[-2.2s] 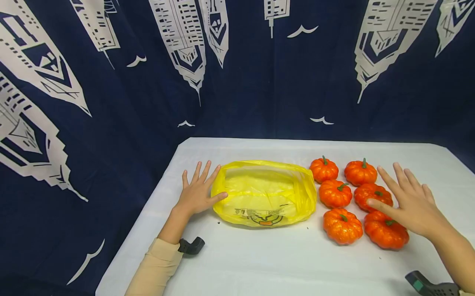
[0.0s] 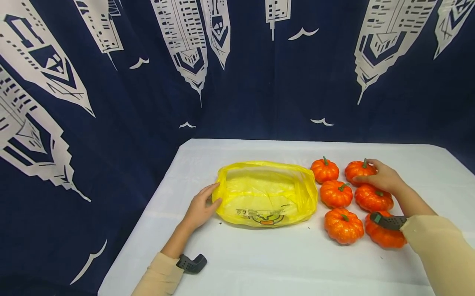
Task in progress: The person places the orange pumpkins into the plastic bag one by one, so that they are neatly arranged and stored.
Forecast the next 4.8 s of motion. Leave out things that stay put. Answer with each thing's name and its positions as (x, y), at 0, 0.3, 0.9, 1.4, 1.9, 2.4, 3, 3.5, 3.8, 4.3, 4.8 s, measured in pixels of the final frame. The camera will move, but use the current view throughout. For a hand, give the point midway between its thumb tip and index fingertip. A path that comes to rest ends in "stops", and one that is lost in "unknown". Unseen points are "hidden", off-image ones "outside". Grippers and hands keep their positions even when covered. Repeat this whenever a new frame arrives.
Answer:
small orange pumpkin: (360, 173) (361, 170) (346, 157) (313, 159) (292, 165) (273, 170) (254, 179) (248, 180) (244, 180) (239, 179) (238, 178)
right hand: (367, 170) (369, 166) (353, 153) (319, 155) (298, 160) (279, 168) (259, 176) (251, 178) (247, 177) (243, 176) (244, 175)

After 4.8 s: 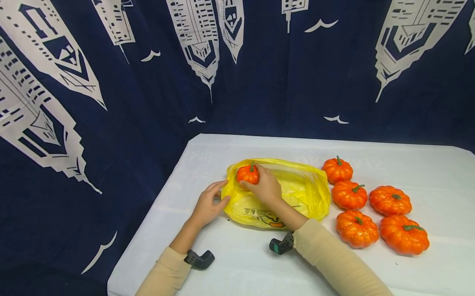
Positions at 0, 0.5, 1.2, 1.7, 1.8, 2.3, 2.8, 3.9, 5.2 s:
right hand: (253, 172) (250, 175) (250, 179) (265, 177) (268, 176) (294, 171) (316, 169) (391, 175) (398, 192)

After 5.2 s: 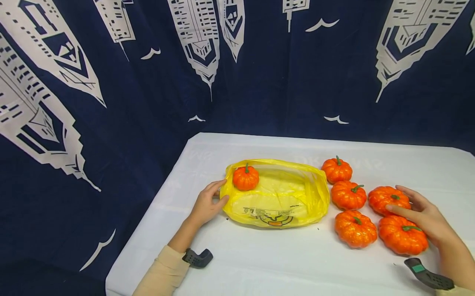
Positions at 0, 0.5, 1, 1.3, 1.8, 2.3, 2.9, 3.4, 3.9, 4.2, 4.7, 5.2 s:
small orange pumpkin: (389, 201) (391, 199) (394, 198) (396, 191) (394, 186) (376, 186) (334, 183) (305, 185) (284, 187) (276, 184) (272, 181) (274, 178)

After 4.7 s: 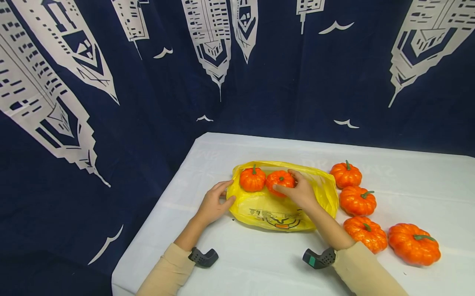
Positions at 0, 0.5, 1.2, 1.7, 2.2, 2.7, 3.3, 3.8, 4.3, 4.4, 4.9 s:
right hand: (287, 177) (290, 174) (287, 174) (286, 174) (287, 175) (291, 177) (296, 182) (301, 191) (315, 199) (317, 199) (332, 208)

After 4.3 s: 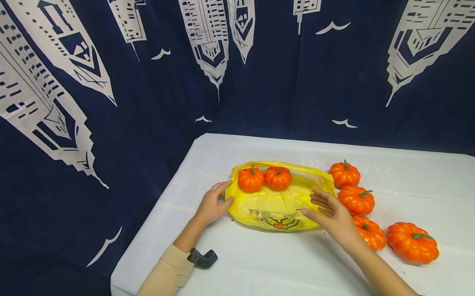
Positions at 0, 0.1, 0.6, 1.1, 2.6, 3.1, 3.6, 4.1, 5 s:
right hand: (314, 198) (315, 199) (330, 207) (350, 215) (436, 223) (423, 225) (421, 227) (416, 227) (422, 226)

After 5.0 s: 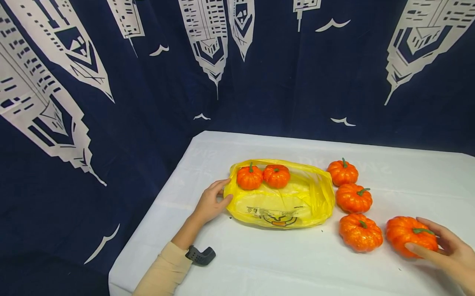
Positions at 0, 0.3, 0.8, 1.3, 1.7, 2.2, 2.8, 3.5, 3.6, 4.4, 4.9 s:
small orange pumpkin: (411, 237) (410, 232) (401, 220) (383, 210) (365, 206) (341, 199) (315, 192) (300, 188) (300, 187) (299, 179) (301, 178)
right hand: (418, 224) (418, 220) (405, 211) (388, 202) (369, 197) (347, 193) (320, 186) (305, 180) (305, 179) (306, 174) (308, 174)

